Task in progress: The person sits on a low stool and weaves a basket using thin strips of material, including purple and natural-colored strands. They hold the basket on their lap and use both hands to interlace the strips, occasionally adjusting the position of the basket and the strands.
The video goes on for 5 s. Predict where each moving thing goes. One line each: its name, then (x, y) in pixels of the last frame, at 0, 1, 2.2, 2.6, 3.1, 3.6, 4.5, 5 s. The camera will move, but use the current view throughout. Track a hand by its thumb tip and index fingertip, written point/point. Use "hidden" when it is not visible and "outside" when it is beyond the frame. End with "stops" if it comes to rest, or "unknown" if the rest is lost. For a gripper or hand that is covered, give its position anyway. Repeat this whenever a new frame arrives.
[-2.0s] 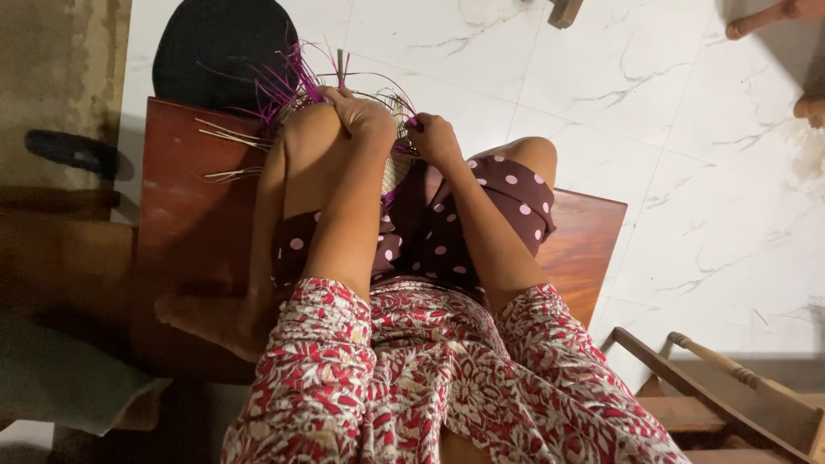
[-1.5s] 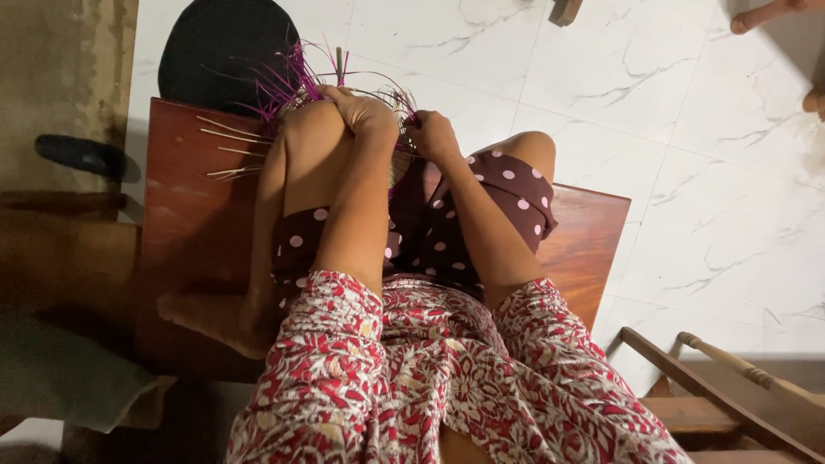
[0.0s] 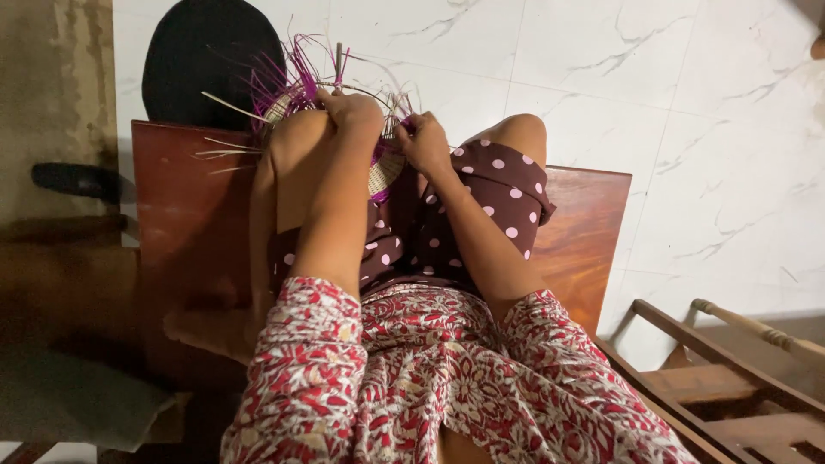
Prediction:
partly woven purple and natural basket: (363, 139) (358, 146) (346, 139) (347, 140) (353, 144) stops
left hand: (367, 136)/(357, 128) (324, 101)/(318, 98) (247, 147)/(248, 155) (346, 115)/(346, 125) (378, 137)/(367, 141) (381, 140)/(374, 137) (389, 135)/(387, 122) (377, 138)/(375, 133)
right hand: (397, 126)/(402, 129) (380, 146)/(375, 140) (375, 147)/(376, 147) (385, 125)/(389, 128) (389, 133)/(394, 132) (377, 145)/(387, 136) (389, 125)/(398, 134) (383, 126)/(399, 130)

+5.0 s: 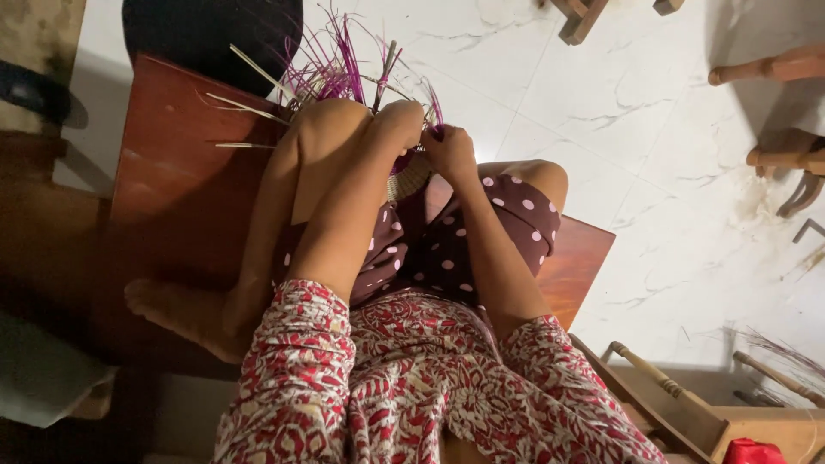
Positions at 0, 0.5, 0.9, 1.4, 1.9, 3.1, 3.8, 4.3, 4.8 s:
right hand: (419, 136)/(430, 143) (414, 148)/(420, 151) (403, 160)/(421, 149) (426, 134)/(422, 141) (419, 136)/(431, 143) (429, 140)/(428, 145) (430, 131)/(437, 134) (409, 162)/(426, 152) (424, 148)/(430, 155)

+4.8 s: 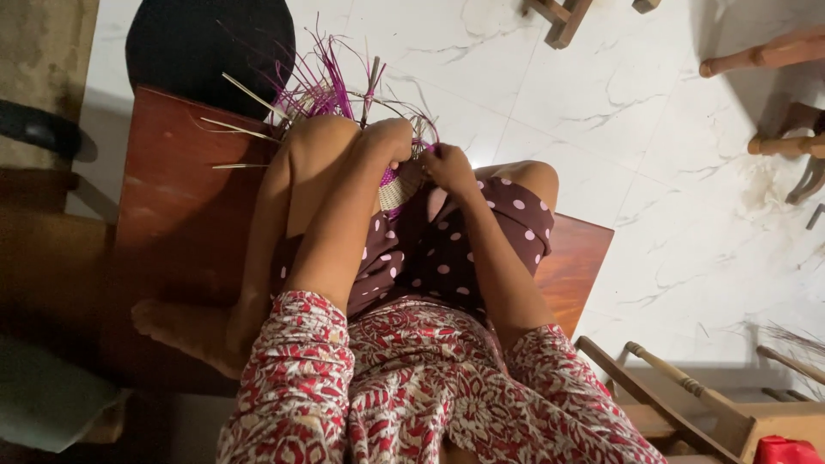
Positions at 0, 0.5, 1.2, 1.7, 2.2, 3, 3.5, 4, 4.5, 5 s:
right hand: (416, 156)/(423, 163) (412, 160)/(425, 167) (413, 148)/(424, 153) (418, 163)/(429, 167) (415, 150)/(424, 152) (408, 172)/(418, 174) (413, 161)/(423, 162) (419, 162)/(430, 167) (417, 145)/(424, 157) (419, 147)/(430, 152)

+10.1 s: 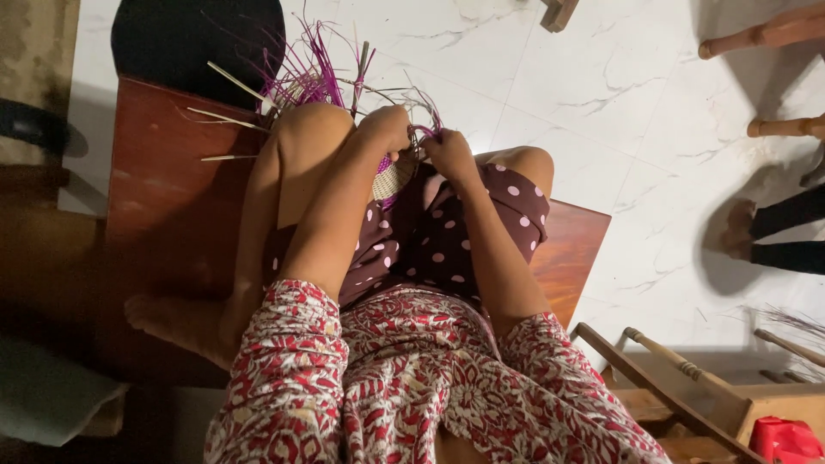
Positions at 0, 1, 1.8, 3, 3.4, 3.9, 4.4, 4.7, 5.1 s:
left hand: (405, 143)/(399, 140) (406, 137)/(398, 141) (393, 144)/(397, 132) (415, 81)/(419, 76) (415, 113)/(421, 115) (411, 117)/(424, 127) (409, 124)/(422, 130) (411, 130)/(422, 133) (417, 117)/(418, 124)
right hand: (421, 142)/(427, 152) (414, 132)/(418, 130) (434, 106)/(429, 101) (422, 192)/(422, 197) (422, 163)/(426, 167) (414, 151)/(412, 155) (413, 149)/(408, 159) (419, 142)/(416, 149) (422, 128)/(422, 126)

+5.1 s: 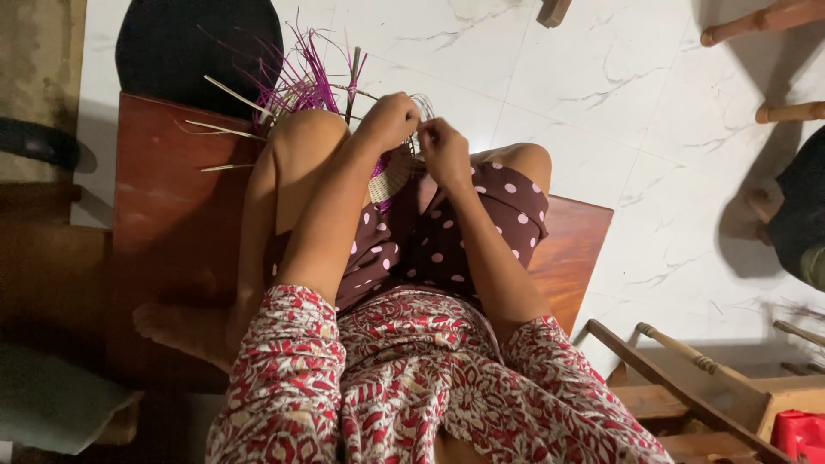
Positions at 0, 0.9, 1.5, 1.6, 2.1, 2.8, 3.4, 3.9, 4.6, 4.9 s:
left hand: (414, 120)/(415, 127) (404, 128)/(404, 137) (403, 137)/(397, 137) (403, 137)/(400, 132) (404, 136)/(401, 134) (432, 123)/(424, 131) (436, 98)/(453, 92) (416, 134)/(401, 129) (435, 101)/(451, 91) (415, 123)/(403, 126)
right hand: (418, 131)/(418, 129) (411, 133)/(415, 137) (414, 135)/(411, 139) (415, 135)/(411, 139) (408, 141)/(407, 143) (413, 133)/(416, 139) (414, 130)/(414, 141) stops

